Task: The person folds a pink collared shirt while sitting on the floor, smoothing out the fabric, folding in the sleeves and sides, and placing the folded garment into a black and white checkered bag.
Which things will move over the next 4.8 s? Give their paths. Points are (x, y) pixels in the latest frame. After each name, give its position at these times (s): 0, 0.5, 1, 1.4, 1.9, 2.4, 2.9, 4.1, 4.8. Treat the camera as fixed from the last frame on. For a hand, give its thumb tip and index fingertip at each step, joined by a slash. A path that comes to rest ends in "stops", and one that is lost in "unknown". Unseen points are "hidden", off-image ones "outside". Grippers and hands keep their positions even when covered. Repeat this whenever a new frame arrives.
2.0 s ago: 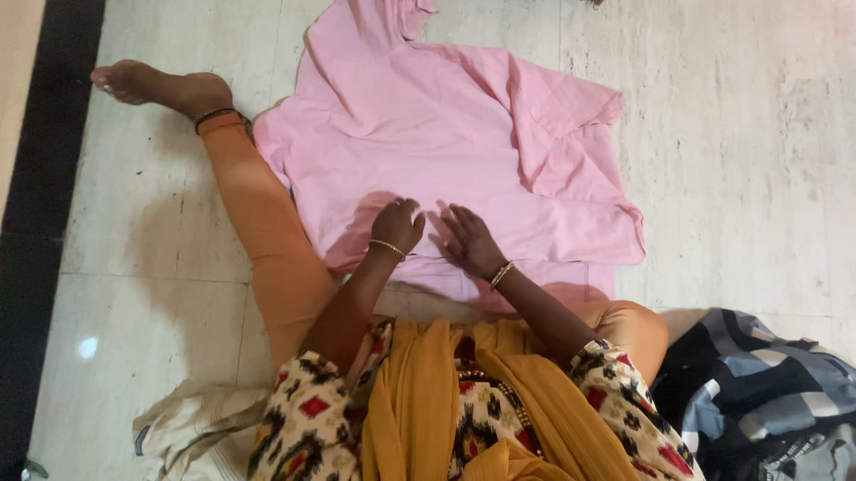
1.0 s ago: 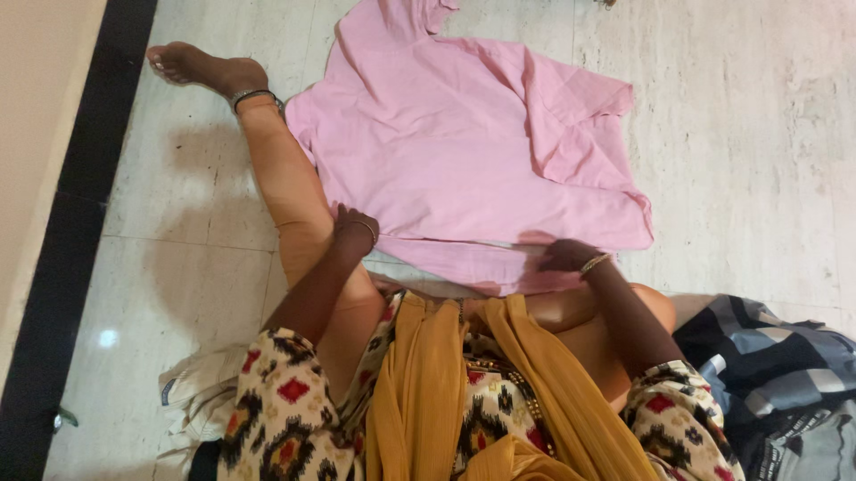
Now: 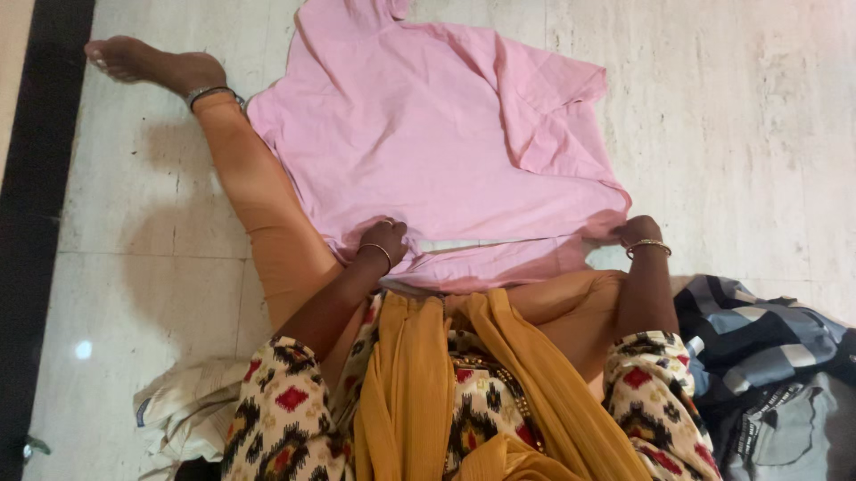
pink collared shirt: (435, 136) (433, 138) (430, 141) (417, 139) (410, 135) (409, 136) (408, 132) (430, 144) (435, 138)
left hand: (400, 241)/(401, 233) (413, 240)/(394, 220) (391, 250)/(376, 236) (438, 246)/(455, 234) (444, 275)/(459, 242) (452, 271)/(466, 244) (452, 267)/(468, 235) (328, 233)/(330, 211) (308, 204)/(292, 186)
right hand: (607, 229)/(621, 236) (628, 188)/(627, 198) (615, 211)/(625, 219) (468, 203)/(455, 188) (455, 153)/(460, 123) (409, 222)/(396, 203) (404, 159)/(404, 128) (537, 237)/(540, 232) (588, 215)/(597, 219)

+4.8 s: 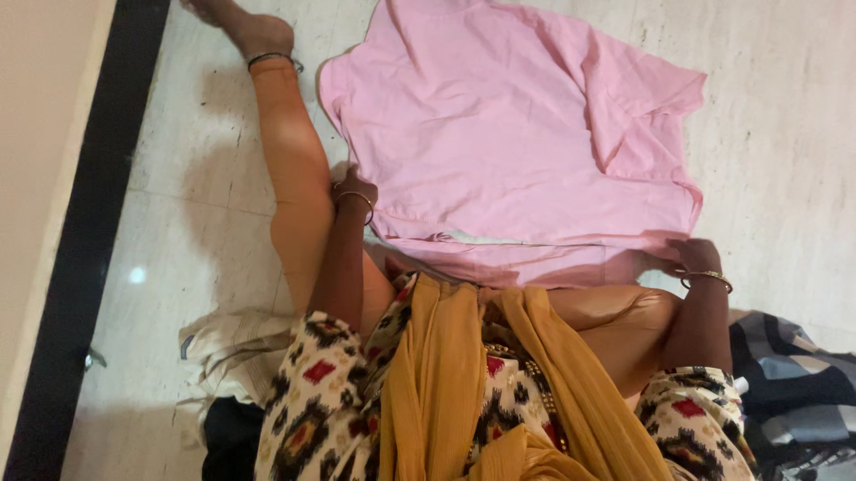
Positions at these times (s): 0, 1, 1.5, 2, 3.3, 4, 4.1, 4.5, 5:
pink collared shirt: (508, 130) (497, 131) (493, 123) (489, 133) (496, 125) (495, 128) (497, 128) (490, 124) (500, 125)
left hand: (368, 184)/(353, 163) (342, 168)/(343, 142) (339, 162)/(334, 141) (304, 89)/(287, 82) (326, 118)/(324, 91) (336, 97)/(339, 98) (330, 106)/(331, 120) (344, 114)/(334, 127) (374, 146)/(384, 133)
right hand: (665, 235)/(674, 240) (674, 235)/(663, 223) (654, 241)/(645, 229) (656, 246)/(645, 238) (681, 196)/(684, 189) (349, 91)/(349, 83) (358, 86)/(350, 77) (361, 85)/(337, 74) (368, 97)/(370, 88)

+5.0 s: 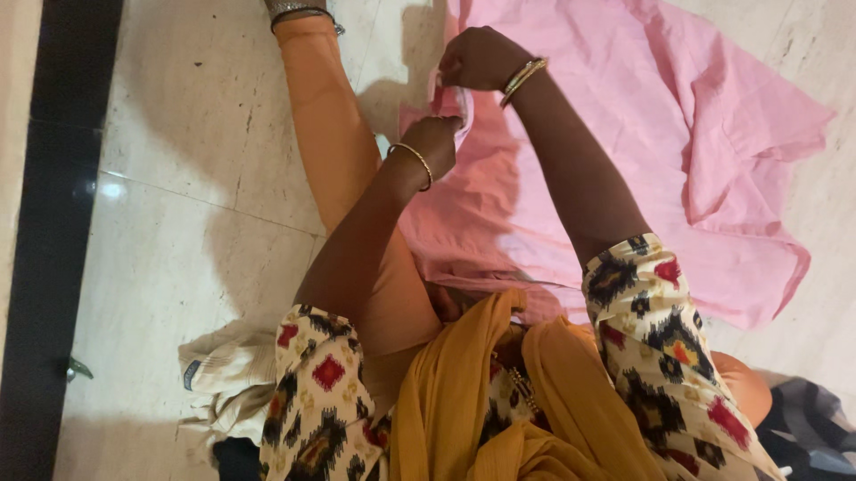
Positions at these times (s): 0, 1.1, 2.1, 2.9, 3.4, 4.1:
left hand: (446, 144)/(459, 128) (444, 97)/(445, 82) (449, 122)/(476, 91) (382, 122)/(382, 77) (448, 111)/(452, 72) (466, 111)/(453, 102)
right hand: (448, 81)/(451, 68) (451, 75)/(451, 70) (471, 70)/(473, 65) (500, 162)/(511, 123) (442, 134)/(465, 130) (481, 103)/(474, 74)

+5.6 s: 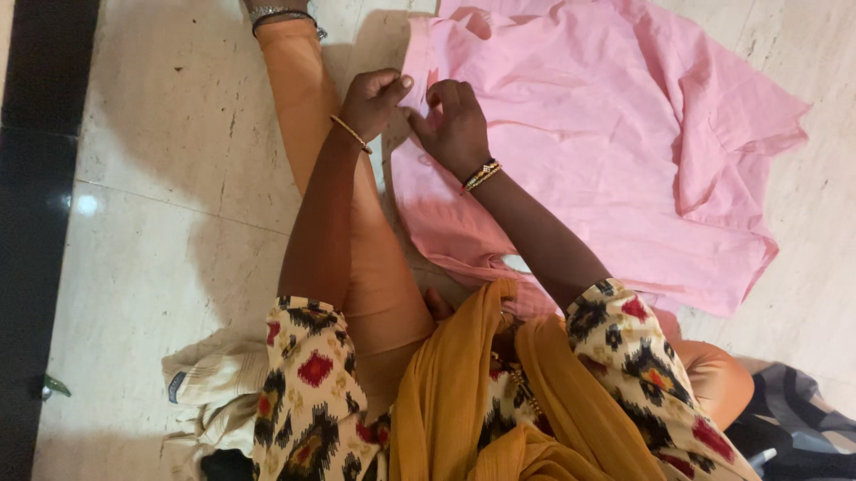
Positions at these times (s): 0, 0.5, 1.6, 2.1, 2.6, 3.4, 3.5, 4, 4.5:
pink collared shirt: (588, 150) (589, 152) (576, 170) (555, 151) (555, 109) (571, 120) stops
left hand: (408, 83)/(395, 104) (377, 85)/(370, 38) (488, 261)/(466, 254) (503, 147)/(487, 103) (496, 89)/(484, 56) (498, 188)/(477, 144) (491, 187)/(467, 142) (472, 187)/(442, 140) (475, 153)/(460, 117)
right hand: (412, 116)/(433, 98) (539, 186)/(559, 155) (589, 277)/(595, 273) (578, 164)/(603, 136) (582, 125)/(609, 95) (563, 201)/(599, 174) (577, 203)/(617, 180) (637, 209)/(679, 204) (498, 177)/(522, 143)

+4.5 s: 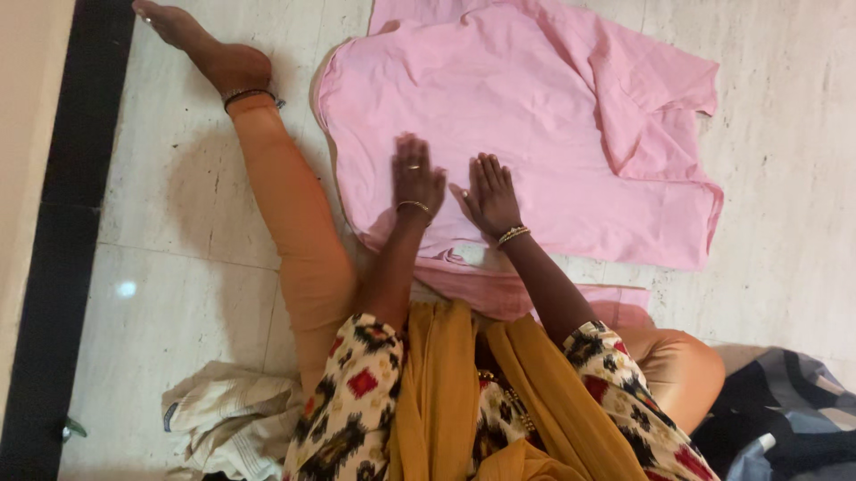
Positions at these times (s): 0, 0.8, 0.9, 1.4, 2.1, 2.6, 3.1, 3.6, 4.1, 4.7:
pink collared shirt: (515, 134) (521, 131) (519, 131) (511, 129) (510, 129) (513, 138) (511, 140) (523, 142) (518, 140) (538, 154)
left hand: (440, 172)/(421, 143) (421, 166)/(414, 142) (472, 182)/(469, 157) (479, 190)/(462, 153) (472, 196)/(456, 157) (539, 221)/(535, 178) (542, 223)/(538, 179) (539, 232)/(534, 182) (541, 227)/(534, 178) (534, 251)/(540, 209)
right hand: (462, 189)/(479, 156) (464, 189)/(481, 157) (471, 187)/(480, 157) (551, 191)/(581, 165) (662, 181)/(673, 173) (556, 179)/(569, 153) (659, 161)/(690, 145) (539, 232)/(553, 199) (654, 234)/(684, 206) (530, 232)/(546, 202)

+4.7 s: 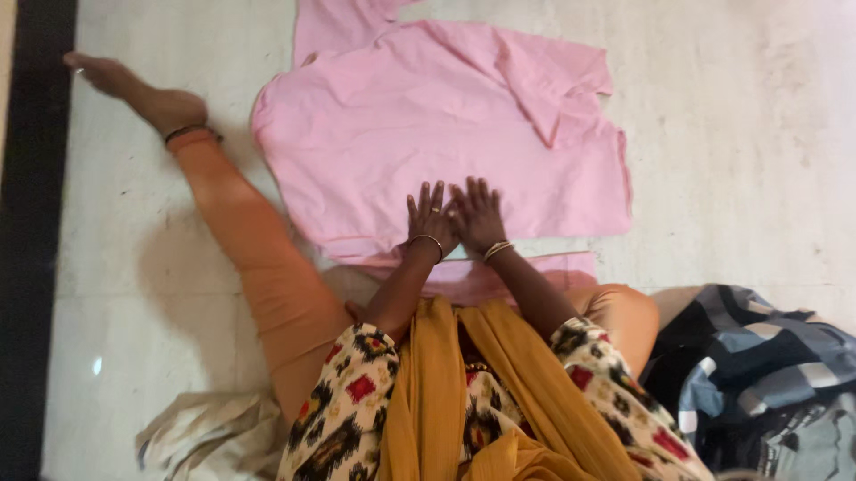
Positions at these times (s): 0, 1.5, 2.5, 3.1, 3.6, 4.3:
pink collared shirt: (441, 140) (434, 151) (430, 156) (410, 155) (407, 150) (409, 146)
left hand: (459, 228)/(455, 189) (327, 224)/(288, 207) (298, 259)/(305, 253) (282, 192)/(286, 187) (285, 189)/(267, 183) (458, 208)/(462, 178)
right hand: (452, 212)/(460, 182) (597, 219)/(612, 233) (621, 223)/(618, 208) (610, 174)/(598, 169) (588, 155)/(596, 150) (556, 103)/(561, 110)

